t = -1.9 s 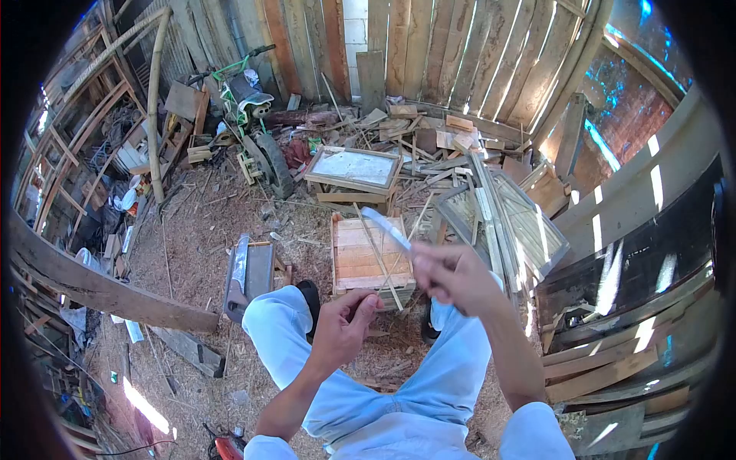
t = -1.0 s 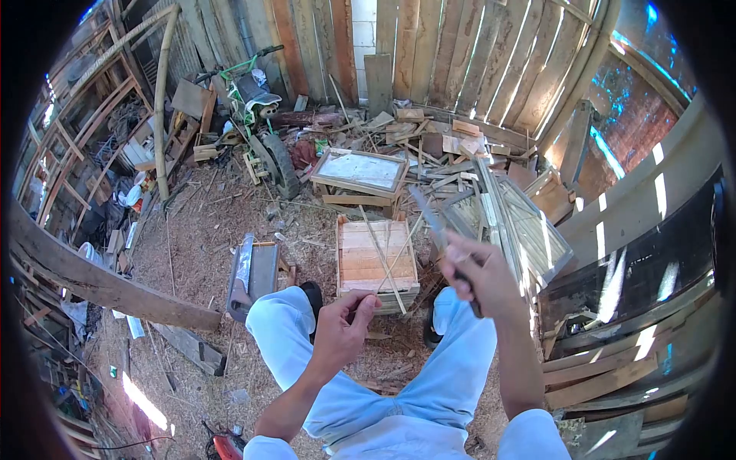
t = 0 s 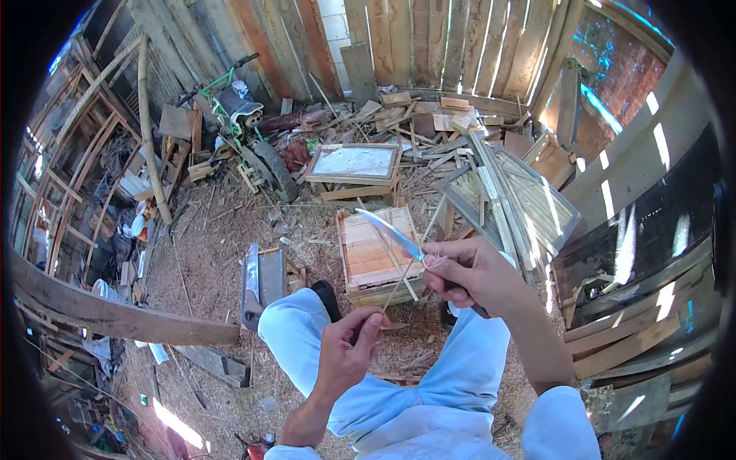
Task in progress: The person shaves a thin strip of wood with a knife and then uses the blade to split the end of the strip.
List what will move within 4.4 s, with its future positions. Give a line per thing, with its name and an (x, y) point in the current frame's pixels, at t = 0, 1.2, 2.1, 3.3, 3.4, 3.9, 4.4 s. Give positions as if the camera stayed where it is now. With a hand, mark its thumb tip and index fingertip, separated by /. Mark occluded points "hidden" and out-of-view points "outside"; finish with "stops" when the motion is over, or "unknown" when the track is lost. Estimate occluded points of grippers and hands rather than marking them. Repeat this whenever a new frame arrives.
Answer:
knife with a dark handle: (417, 253) (428, 232) (432, 225) (408, 269) (403, 285) (434, 230) (439, 217)
thin wooden strip: (412, 262) (413, 253) (413, 254) (415, 245) (414, 252) stops
left hand: (379, 315)/(389, 318) (375, 312)/(380, 310) (378, 314)/(384, 317) (387, 300)/(393, 295) (385, 300)/(390, 295) (385, 311)/(392, 312) (384, 312)/(391, 314)
right hand: (433, 255)/(418, 268) (440, 242)/(420, 232) (444, 234)/(426, 219) (424, 280)/(401, 264) (417, 292)/(395, 276) (450, 242)/(426, 234) (454, 228)/(433, 223)

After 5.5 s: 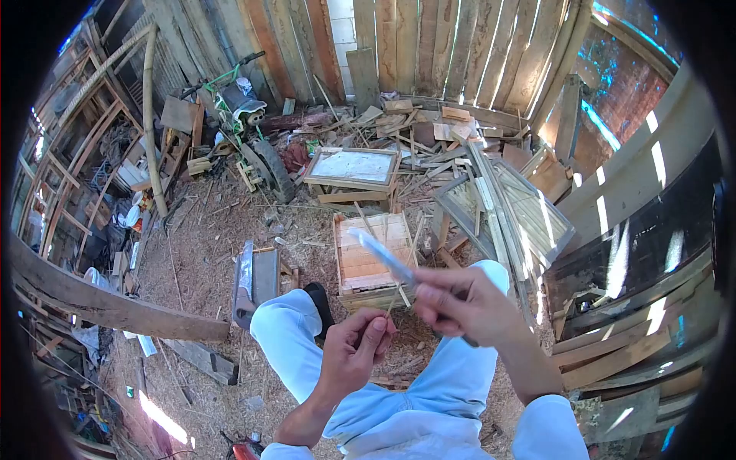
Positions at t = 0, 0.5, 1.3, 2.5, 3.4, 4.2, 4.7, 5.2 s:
knife with a dark handle: (409, 278) (431, 238) (401, 290) (428, 266) (432, 256) (405, 299) (436, 247) (434, 247)
left hand: (382, 316)/(392, 323) (390, 321)/(397, 324) (388, 312)/(389, 307) (390, 325)/(392, 324) (387, 325)/(389, 325) (387, 317)/(389, 318) (388, 320)/(390, 320) (387, 326)/(386, 323)
right hand: (425, 285)/(404, 271) (448, 253)/(426, 238) (414, 298)/(394, 288) (437, 276)/(415, 262) (449, 254)/(429, 240) (417, 304)/(398, 297) (449, 255)/(427, 245) (451, 251)/(429, 242)

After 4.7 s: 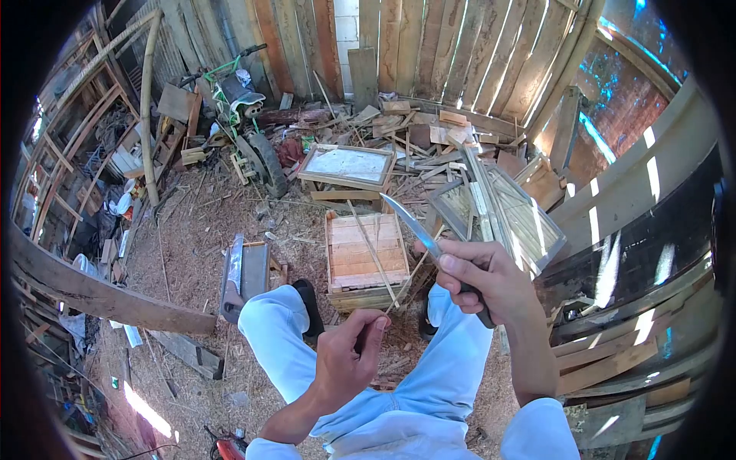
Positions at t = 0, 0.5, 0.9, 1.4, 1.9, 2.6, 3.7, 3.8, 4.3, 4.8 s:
knife with a dark handle: (434, 248) (431, 248) (453, 221) (412, 282) (436, 258) (431, 271) (407, 314) (414, 298) (409, 309) (398, 319)
thin wooden strip: (414, 271) (414, 273) (417, 267) (415, 266) (413, 270) (422, 278) (421, 275) (421, 277) (432, 275) (422, 275)
right hand: (446, 257)/(424, 246) (449, 253)/(426, 243) (461, 230)/(442, 215) (425, 292)/(404, 270) (451, 271)/(426, 254) (441, 285)/(417, 279) (425, 310)/(401, 294) (428, 311)/(402, 297) (424, 315)/(400, 300) (414, 322)/(388, 310)

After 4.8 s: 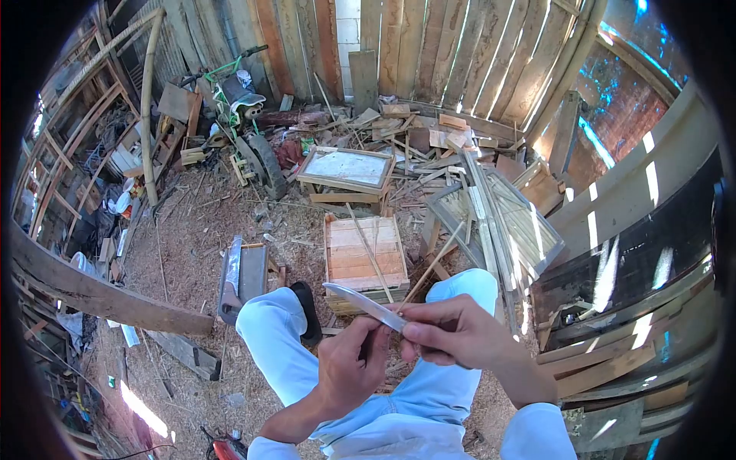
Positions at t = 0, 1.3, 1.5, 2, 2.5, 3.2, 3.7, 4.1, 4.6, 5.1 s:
knife with a dark handle: (397, 323) (413, 295) (480, 229) (416, 306) (428, 280) (401, 318) (425, 280) (474, 237) (406, 301) (429, 278)
thin wooden strip: (421, 279) (431, 270) (432, 274) (428, 261) (427, 270) (427, 271) (428, 272) (427, 284) (425, 265) (434, 271)
left hand: (389, 324)/(387, 316) (388, 326)/(389, 322) (382, 329)/(387, 332) (392, 318)/(398, 319) (389, 327)/(394, 326) (388, 327)/(399, 337) (386, 328)/(395, 335) (386, 332)/(394, 341) (386, 314)/(391, 316) (383, 330)/(384, 322)
right hand: (412, 327)/(387, 315) (430, 306)/(407, 294) (494, 236)/(471, 227) (432, 315)/(408, 283) (444, 292)/(420, 278) (416, 322)/(396, 319) (440, 296)/(419, 290) (496, 232)/(477, 225) (420, 307)/(400, 287) (447, 286)/(424, 279)

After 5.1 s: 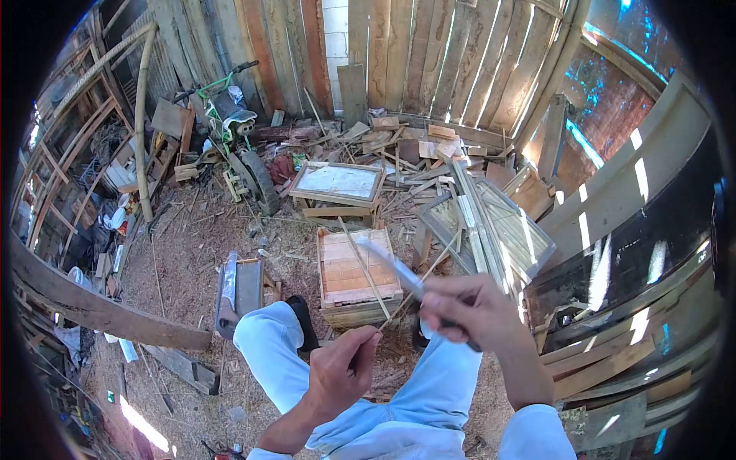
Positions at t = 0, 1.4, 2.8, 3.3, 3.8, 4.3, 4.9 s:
knife with a dark handle: (415, 285) (404, 308) (449, 270) (478, 245) (424, 280) (399, 306) (489, 225)
thin wooden strip: (421, 279) (417, 280) (430, 287) (395, 279) (414, 287) (420, 276) (403, 290)
left hand: (374, 337)/(375, 330) (376, 335)/(375, 327) (379, 338)/(381, 330) (355, 328)/(355, 327) (368, 335)/(372, 339) (375, 323)/(380, 331) (360, 338)/(365, 341)
right hand: (433, 292)/(411, 286) (417, 311)/(393, 296) (463, 271)/(449, 287) (482, 248)/(463, 242) (436, 288)/(415, 282) (407, 314)/(389, 309) (497, 228)/(476, 223)

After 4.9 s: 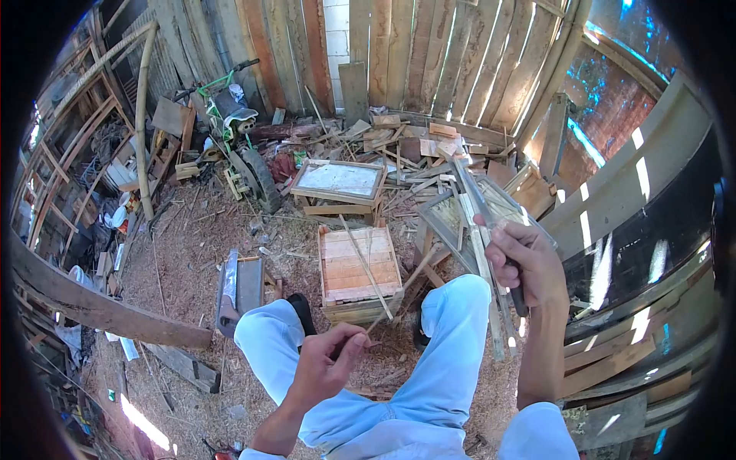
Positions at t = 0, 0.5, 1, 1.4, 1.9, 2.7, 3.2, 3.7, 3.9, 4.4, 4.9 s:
knife with a dark handle: (491, 223) (426, 277) (400, 309) (440, 265) (448, 256) (460, 243) (446, 256) (421, 284) (453, 252) (453, 255) (445, 259)
thin wooden strip: (405, 287) (416, 284) (421, 278) (417, 281) (417, 281) (416, 277) (417, 279) (419, 280) (418, 283) stops
left hand: (362, 336)/(367, 339) (372, 329)/(377, 333) (375, 323)/(376, 326) (372, 330)/(373, 327) (369, 329)/(367, 325) (368, 327)/(367, 325) (371, 325)/(370, 323) (373, 326)/(374, 329) (369, 331)/(370, 333) stops
right hand: (499, 226)/(478, 221) (439, 285)/(420, 273) (412, 311)/(393, 315) (450, 271)/(428, 261) (456, 258)/(440, 265) (468, 249)/(448, 245) (458, 262)/(435, 255) (435, 293)/(411, 285) (464, 258)/(442, 254) (463, 263)/(439, 253) (453, 264)/(440, 276)

